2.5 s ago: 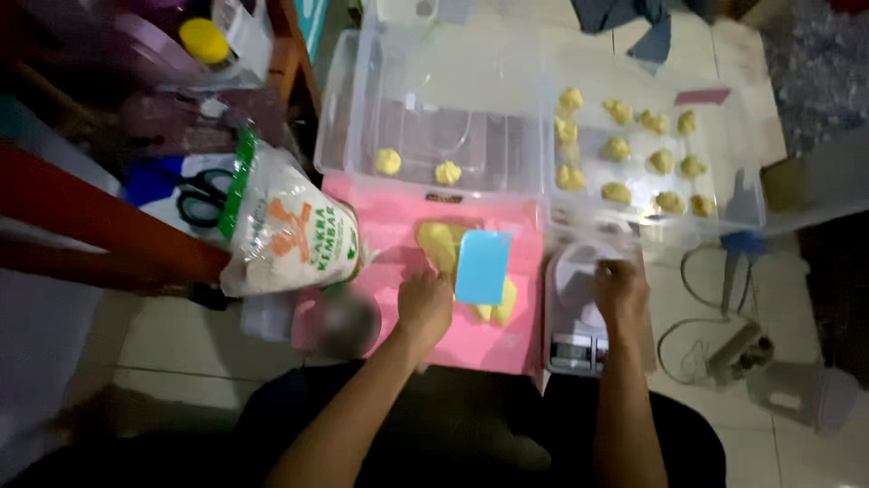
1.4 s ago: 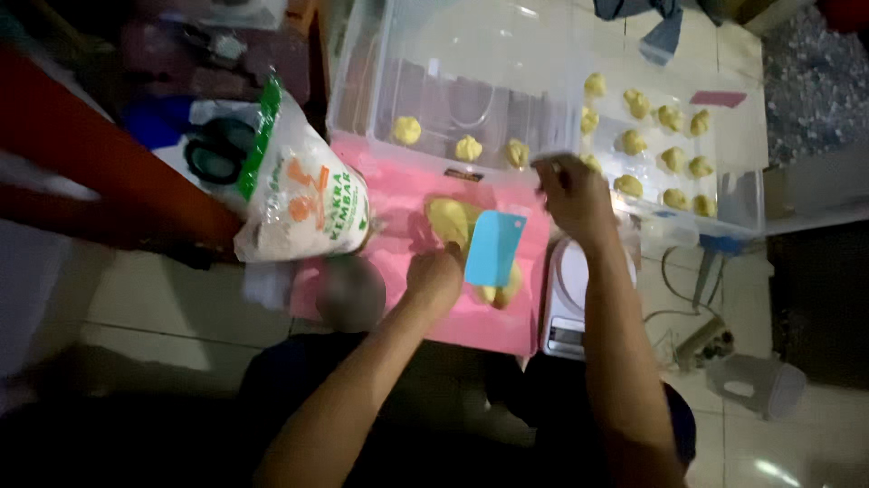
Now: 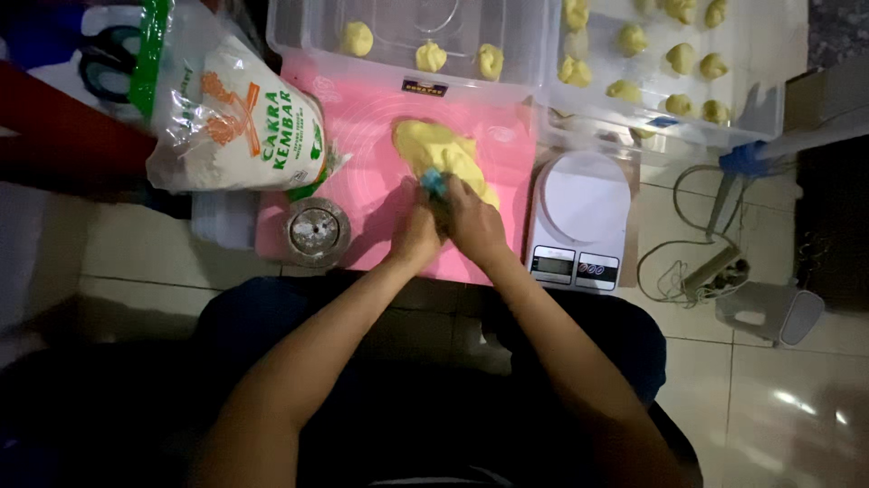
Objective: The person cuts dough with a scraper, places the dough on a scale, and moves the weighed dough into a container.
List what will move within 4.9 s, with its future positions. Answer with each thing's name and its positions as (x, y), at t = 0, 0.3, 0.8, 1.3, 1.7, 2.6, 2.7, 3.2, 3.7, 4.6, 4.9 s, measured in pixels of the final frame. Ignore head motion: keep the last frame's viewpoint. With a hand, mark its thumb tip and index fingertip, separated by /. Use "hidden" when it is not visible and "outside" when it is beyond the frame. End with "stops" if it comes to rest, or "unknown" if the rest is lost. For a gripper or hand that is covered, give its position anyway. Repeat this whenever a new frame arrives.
blue plastic dough scraper: (433, 183) (449, 200) (446, 185) (420, 180) (458, 186) (481, 192) (480, 190) (480, 190) (483, 187) (484, 188) (494, 205)
small yellow dough piece: hidden hidden (433, 217) (419, 218) (409, 169) (518, 170) (564, 177) (590, 187) stops
left hand: (450, 229)/(436, 210) (448, 221)/(435, 203) (420, 232)/(423, 212) (420, 233)/(415, 226) (401, 178)/(398, 148) (462, 155)/(470, 175) (464, 157)/(465, 171) (476, 165)/(472, 166) (456, 163)/(445, 159) (449, 172)/(446, 171) (449, 172)/(446, 173)
right hand: (451, 206)/(444, 179) (458, 197)/(459, 181) (458, 197)/(457, 175) (423, 200)/(434, 183) (462, 184)/(473, 166) (520, 166)/(521, 150) (560, 175)/(565, 154) (610, 162)/(619, 135) (536, 168)/(528, 153) (500, 191)/(508, 178) (516, 204)/(508, 185)

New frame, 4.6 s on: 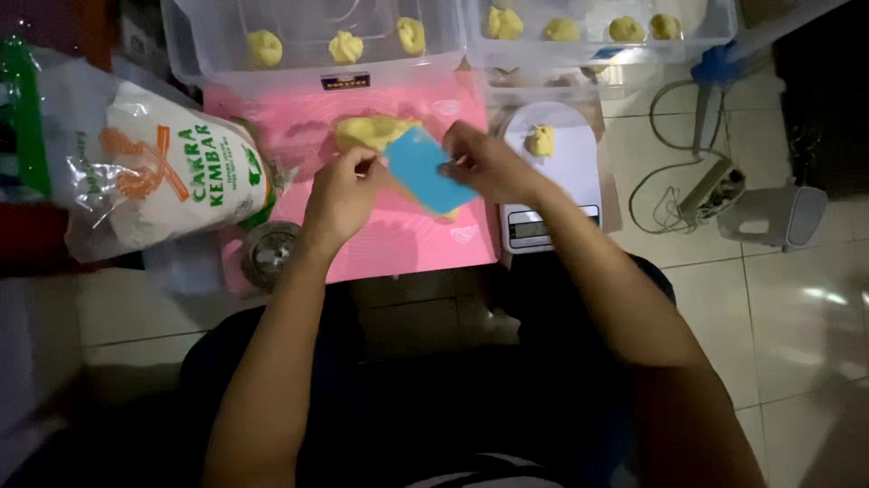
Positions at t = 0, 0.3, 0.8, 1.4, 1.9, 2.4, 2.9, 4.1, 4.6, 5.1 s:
blue plastic dough scraper: (428, 171) (445, 185) (411, 181) (418, 191) (419, 187) (390, 180) (425, 179) (398, 182) (414, 179) (392, 198)
small yellow dough piece: (540, 140) (540, 140) (505, 113) (449, 72) outside stops
left hand: (383, 165)/(383, 164) (381, 165)/(383, 166) (392, 168)/(386, 177) (384, 176)/(389, 186) (392, 195)/(396, 194) (362, 172)/(367, 174) (389, 206)/(379, 199) (418, 218)/(406, 205) (380, 231)/(374, 221) (380, 234)/(384, 225)
right hand: (446, 170)/(450, 155) (465, 179)/(454, 161) (507, 140)/(501, 115) (443, 67)/(442, 52) outside (286, 2)/outside (444, 183)/(440, 169) (416, 200)/(413, 180) (429, 190)/(429, 171) (410, 206)/(408, 199)

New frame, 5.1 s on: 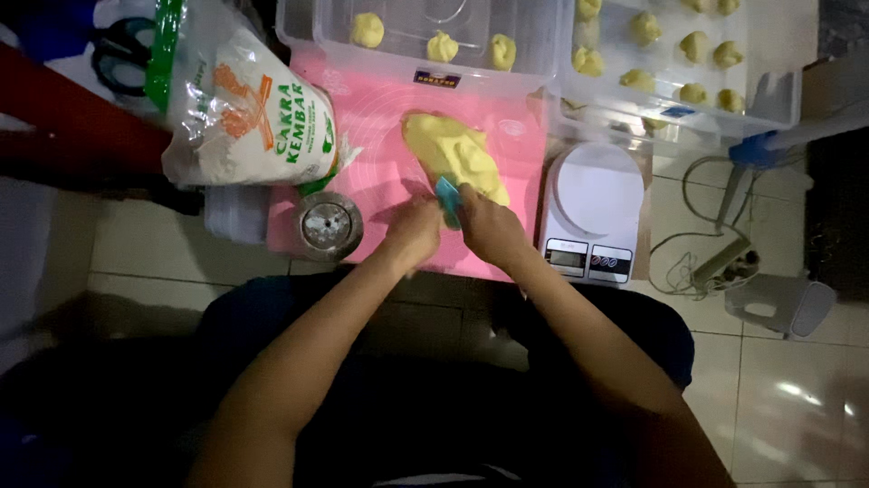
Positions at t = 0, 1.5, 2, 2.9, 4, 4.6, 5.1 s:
blue plastic dough scraper: (448, 201) (485, 199) (485, 199) (485, 199) (463, 181) (437, 190) (444, 179)
small yellow dough piece: hidden (592, 172) (598, 178) (598, 178) (432, 210) (427, 210) (428, 185)
left hand: (429, 231)/(433, 224) (443, 121)/(476, 146) (461, 132)/(482, 148) (453, 126)/(468, 139) (436, 207)/(426, 195) (432, 231)/(420, 205) (423, 189)/(423, 169)
right hand: (466, 212)/(465, 205) (595, 166)/(602, 147) (702, 139)/(690, 105) (610, 166)/(617, 161) (481, 185)/(485, 175) (457, 208)/(456, 194) (456, 190)/(466, 166)

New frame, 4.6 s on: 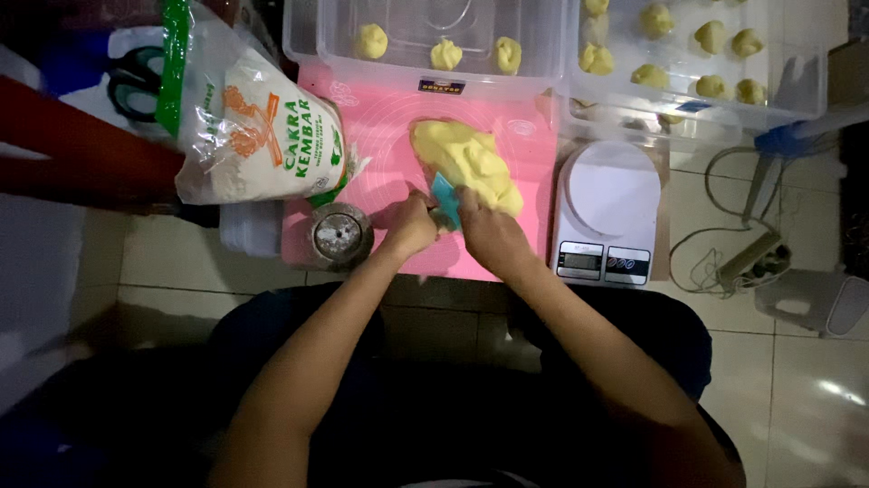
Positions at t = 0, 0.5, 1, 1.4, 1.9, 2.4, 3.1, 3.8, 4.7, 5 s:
blue plastic dough scraper: (445, 198) (452, 186) (478, 204) (485, 214) (483, 205) (483, 200) (484, 202) (477, 205) (472, 184) (455, 205)
small yellow dough piece: (437, 217) (436, 193) (511, 175) (606, 184) (622, 189) (622, 189) (622, 189) (593, 186) (442, 211) (436, 211)
left hand: (443, 237)/(430, 212) (431, 197)/(431, 177) (489, 195)/(462, 149) (498, 186)/(487, 170) (478, 175)/(472, 161) (480, 168)/(468, 158) (475, 172)/(466, 160) (471, 174)/(465, 162) (439, 211)/(434, 196) (439, 228)/(406, 181)
right hand: (466, 215)/(465, 201) (465, 197)/(474, 172) (528, 178)/(526, 160) (564, 209)/(589, 179) (788, 137)/(730, 123) (755, 130)/(710, 121) (625, 159)/(633, 143) (586, 185)/(601, 175) (478, 204)/(489, 196) (465, 220)/(473, 212)

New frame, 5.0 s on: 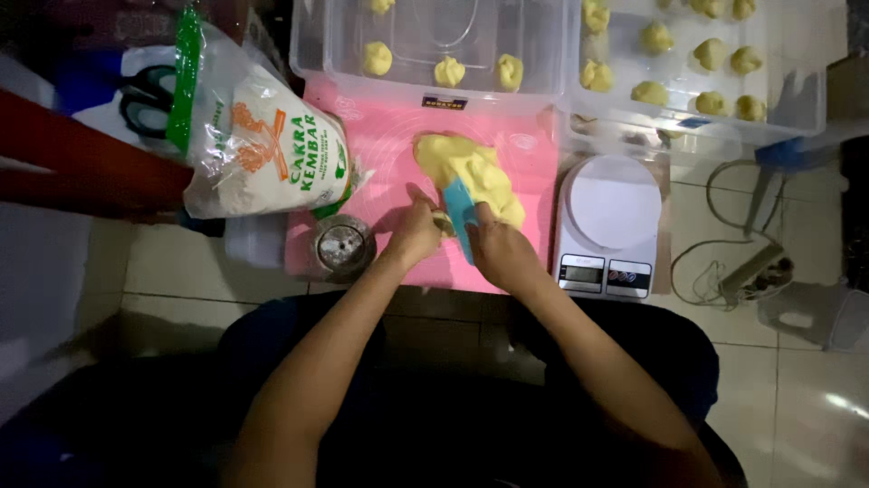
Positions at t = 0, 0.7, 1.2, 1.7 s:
blue plastic dough scraper: (460, 216) (445, 189) (485, 217) (491, 221)
small yellow dough piece: (441, 221) (438, 225) (507, 199) (607, 196)
left hand: (444, 237)/(411, 191) (443, 239)/(438, 214) (494, 210)/(475, 149) (503, 206)/(493, 182)
right hand: (470, 231)/(478, 223) (454, 222)/(463, 195) (513, 196)/(511, 175) (580, 208)/(597, 182)

